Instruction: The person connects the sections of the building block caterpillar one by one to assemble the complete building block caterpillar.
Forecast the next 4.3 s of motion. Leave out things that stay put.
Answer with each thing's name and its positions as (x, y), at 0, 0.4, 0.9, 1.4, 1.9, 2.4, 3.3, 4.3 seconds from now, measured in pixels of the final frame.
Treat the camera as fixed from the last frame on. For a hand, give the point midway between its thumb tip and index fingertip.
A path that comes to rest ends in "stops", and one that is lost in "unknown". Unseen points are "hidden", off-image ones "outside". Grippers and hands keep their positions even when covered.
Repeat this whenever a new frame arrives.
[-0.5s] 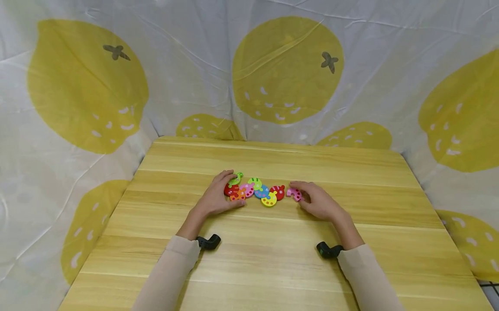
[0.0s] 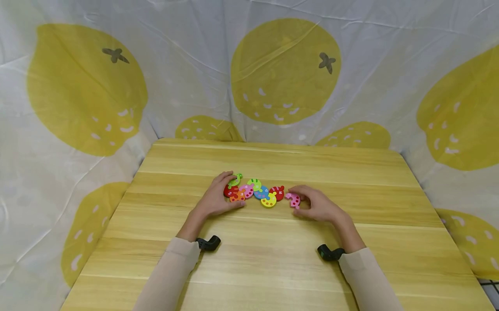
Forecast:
pink caterpillar block section: (293, 200) (294, 201) (294, 191) (289, 187) (286, 186) stops
right hand: (286, 202) (286, 203) (286, 195) (282, 189) (279, 187) (278, 188) (287, 190) (314, 207)

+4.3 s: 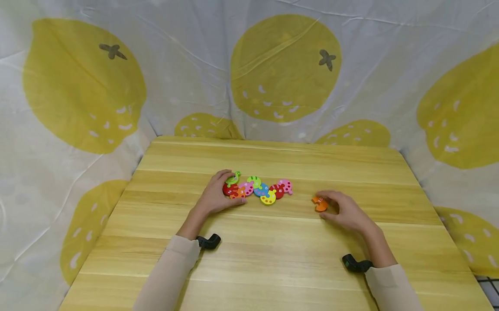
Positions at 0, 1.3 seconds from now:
orange caterpillar block section: (320, 204) (297, 190)
right hand: (313, 206) (289, 192)

